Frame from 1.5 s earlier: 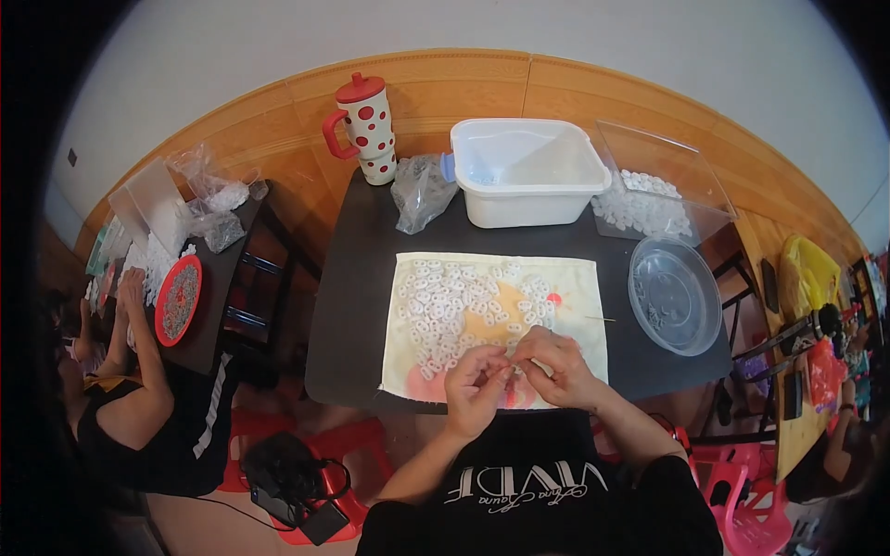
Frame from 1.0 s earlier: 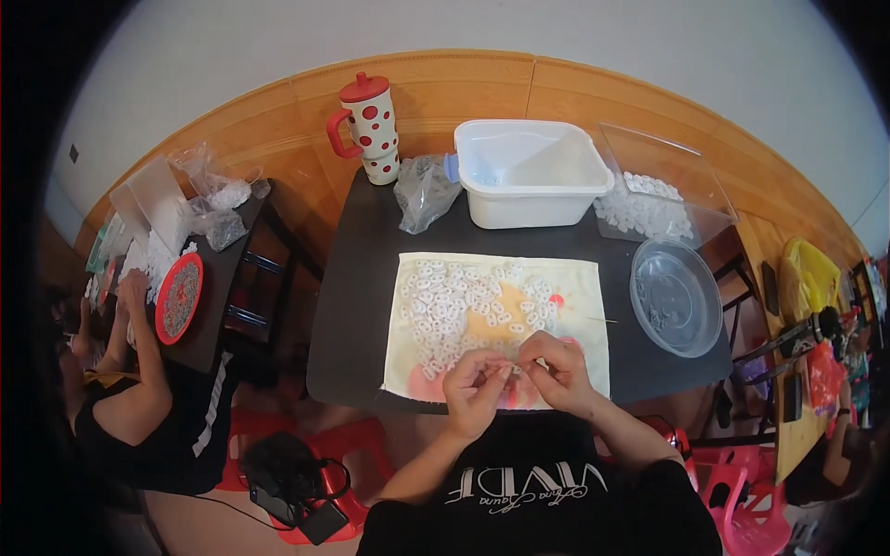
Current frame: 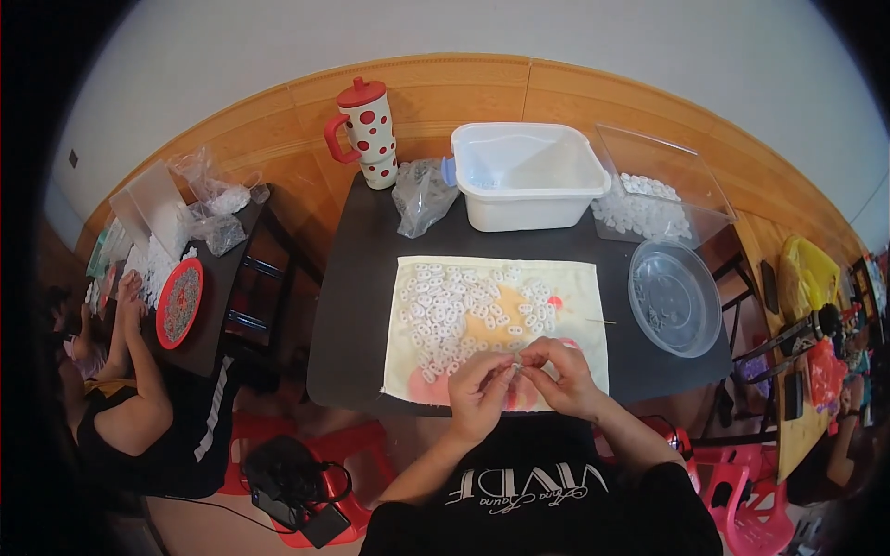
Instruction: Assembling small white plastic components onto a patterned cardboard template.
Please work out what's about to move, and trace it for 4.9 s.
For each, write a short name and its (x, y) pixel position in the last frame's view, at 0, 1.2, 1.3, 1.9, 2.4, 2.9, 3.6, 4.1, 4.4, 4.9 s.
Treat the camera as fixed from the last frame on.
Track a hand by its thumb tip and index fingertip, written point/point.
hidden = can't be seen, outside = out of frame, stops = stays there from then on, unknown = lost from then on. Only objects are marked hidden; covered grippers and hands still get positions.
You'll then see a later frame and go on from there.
left hand: (508, 371)/(508, 358) (495, 369)/(495, 350) (495, 369)/(495, 350) (498, 372)/(500, 352) (499, 372)/(501, 352) (502, 375)/(502, 347) (502, 371)/(504, 350) (504, 376)/(512, 363) (502, 380)/(512, 370) (499, 385)/(509, 378)
right hand: (524, 373)/(524, 358) (557, 360)/(545, 354) (554, 361)/(541, 355) (558, 362)/(560, 357) (554, 364)/(556, 359) (523, 357)/(521, 352) (521, 367)/(519, 359) (529, 375)/(521, 370) (527, 380)/(523, 376) (525, 390)/(522, 384)

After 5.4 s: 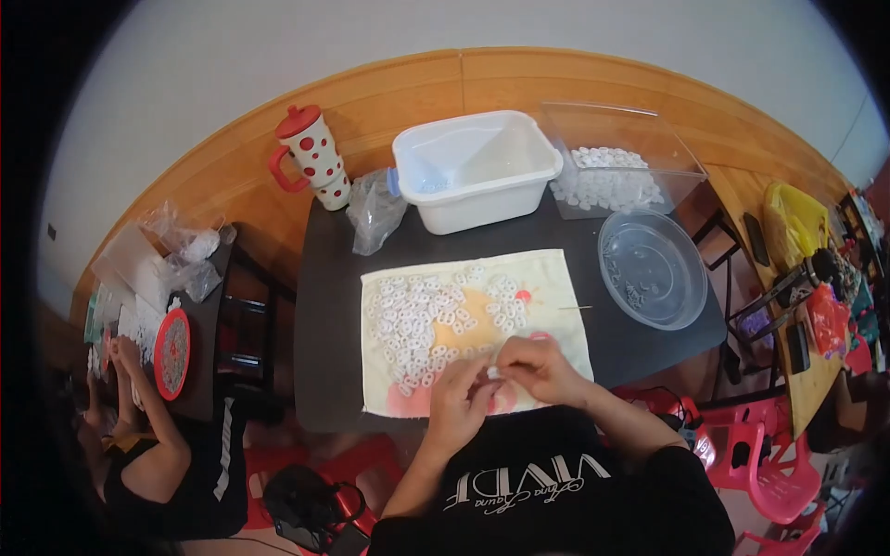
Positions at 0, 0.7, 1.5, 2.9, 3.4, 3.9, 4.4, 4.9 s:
left hand: (486, 382)/(487, 362) (499, 388)/(496, 367) (495, 373)/(496, 367) (463, 349)/(463, 331) (464, 353)/(469, 341) (491, 381)/(492, 369) (489, 372)/(490, 354) (478, 375)/(476, 359)
right hand: (504, 374)/(500, 371) (504, 378)/(504, 378) (532, 301)/(531, 297) (514, 343)/(506, 339) (483, 353)/(483, 349) (576, 320)/(573, 315) (620, 276)/(617, 270) (632, 267)/(625, 260)

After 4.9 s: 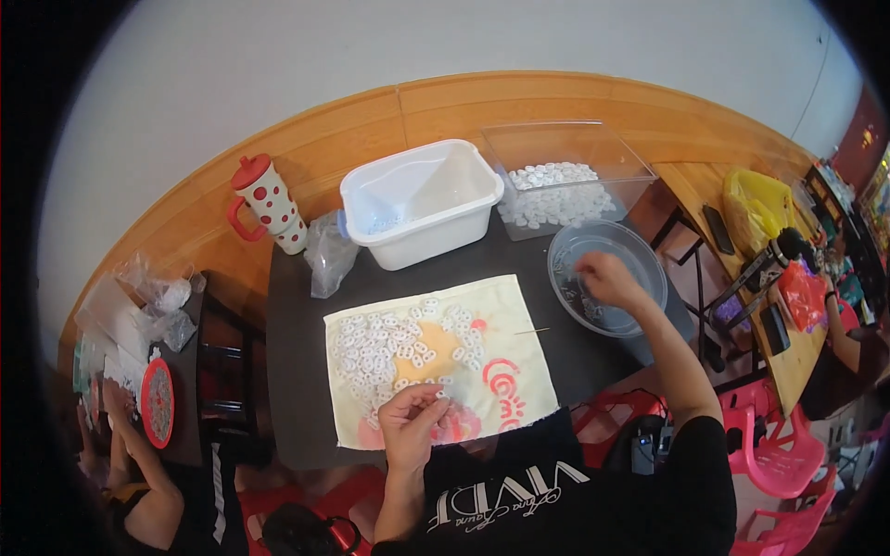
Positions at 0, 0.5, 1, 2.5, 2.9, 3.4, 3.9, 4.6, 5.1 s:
small white plastic ring piece: (442, 393) (453, 391) (448, 394) (423, 382) (436, 385) (448, 391) (447, 392) (450, 392) hidden
small white plastic cap piece: hidden hidden hidden hidden (462, 368) (458, 376) (454, 379) (452, 387) hidden
left hand: (441, 402)/(438, 387) (450, 397)/(448, 382) (445, 399)/(443, 386) (417, 384)/(415, 370) (431, 388)/(430, 379) (443, 398)/(441, 374) (444, 398)/(440, 376) (452, 399)/(443, 378) (449, 403)/(444, 373)
right hand: (587, 278)/(580, 272) (470, 381)/(465, 380) (455, 388)/(453, 388) (462, 385)/(454, 378) (466, 374)/(457, 366) (465, 378)/(451, 369) (463, 381)/(448, 372) (462, 387)/(447, 379) (472, 394)/(454, 390)

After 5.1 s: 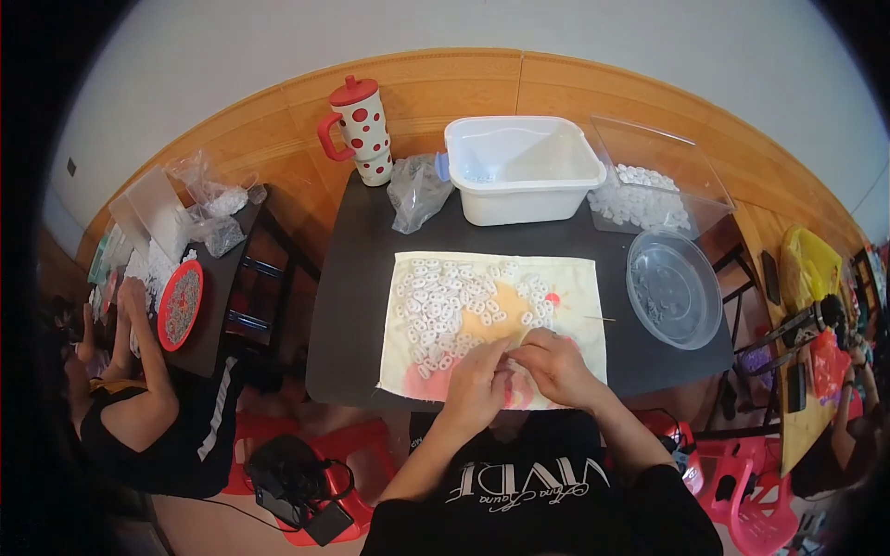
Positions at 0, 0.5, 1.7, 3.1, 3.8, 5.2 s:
left hand: (501, 369)/(508, 337) (493, 369)/(499, 341) (493, 380)/(503, 370) (501, 362)/(504, 347) (501, 357)/(504, 341) (500, 344)/(503, 332)
right hand: (528, 365)/(513, 357) (520, 372)/(507, 361) (519, 388)/(510, 379) (531, 331)/(533, 328) (517, 364)/(520, 358) (662, 267)/(660, 266)

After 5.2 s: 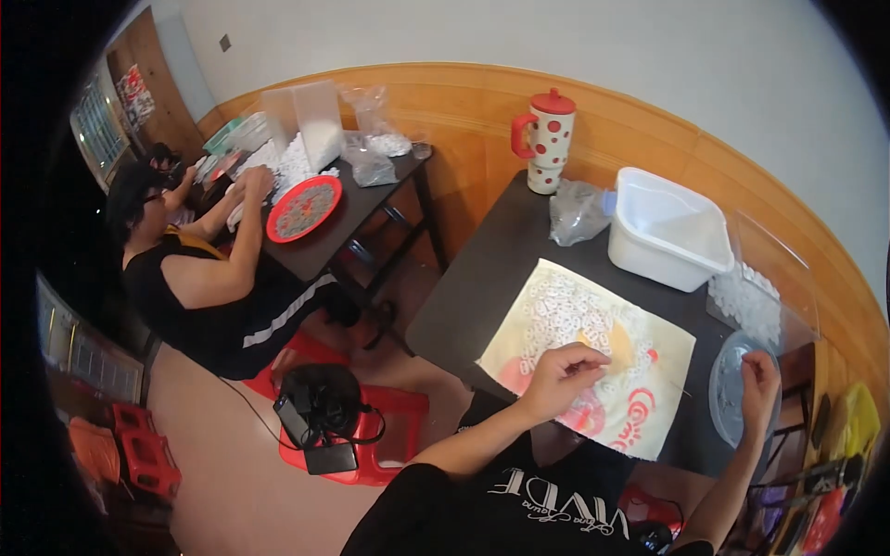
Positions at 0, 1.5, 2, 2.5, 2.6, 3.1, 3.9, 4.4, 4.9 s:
small white plastic ring piece: (606, 368) (614, 373) (621, 377) (625, 379) (624, 379) (628, 386) (610, 380) (603, 376) (594, 376)
left hand: (599, 372)/(606, 363) (604, 379)/(615, 362) (611, 380)/(624, 363) (616, 382)/(627, 365) (615, 381)/(624, 366) (617, 386)/(630, 372) (602, 385)/(611, 368) (596, 376)/(605, 364) (586, 380)/(593, 369)
right hand: (746, 366)/(745, 364) (624, 373)/(624, 378) (635, 367)/(633, 374) (638, 372)/(637, 379) (635, 373)/(634, 379) (638, 382)/(637, 386) (618, 379)/(618, 380) (630, 376)/(626, 366) (614, 398)/(615, 385)

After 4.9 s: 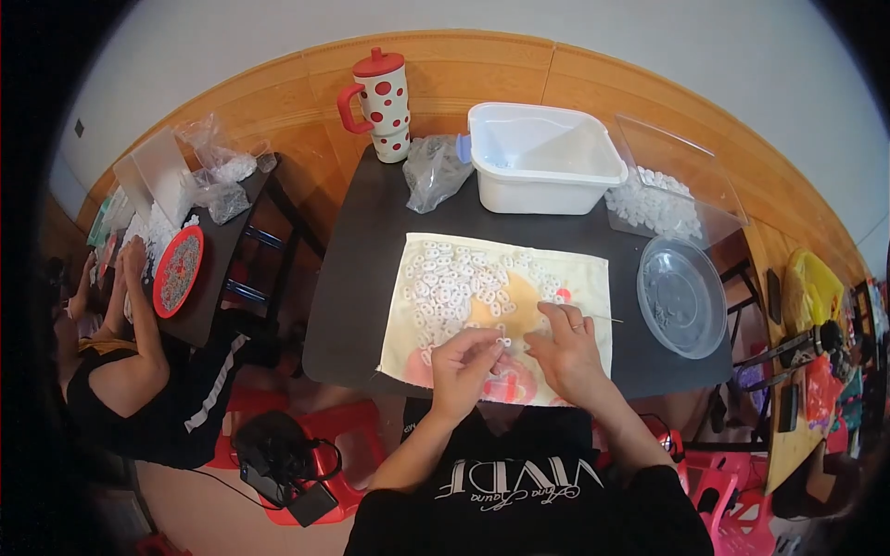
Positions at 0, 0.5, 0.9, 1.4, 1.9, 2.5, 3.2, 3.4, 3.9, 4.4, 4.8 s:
small white plastic ring piece: (505, 341) (505, 348) (507, 349) (511, 355) (510, 352) (514, 355) (511, 358) (510, 359) (510, 359) hidden hidden
small white plastic cap piece: hidden hidden hidden (513, 337) (508, 348) (516, 353) (513, 355) (510, 358) (512, 358) hidden hidden
left hand: (498, 347)/(501, 334) (498, 351)/(501, 340) (500, 353)/(501, 331) (503, 360)/(505, 332) (502, 360)/(504, 331) (501, 362)/(513, 339) (500, 363)/(513, 346) (500, 365)/(511, 347) (502, 364)/(506, 352) (491, 373)/(502, 366) (494, 374)/(503, 369)
right hand: (538, 353)/(533, 341) (556, 361)/(547, 347) (544, 360)/(539, 350) (523, 339)/(521, 332) (521, 346)/(518, 338) (527, 357)/(522, 349) (530, 362)/(520, 356) (529, 364)/(516, 360) (528, 365)/(519, 359) (519, 378)/(514, 367) (519, 382)/(516, 372)

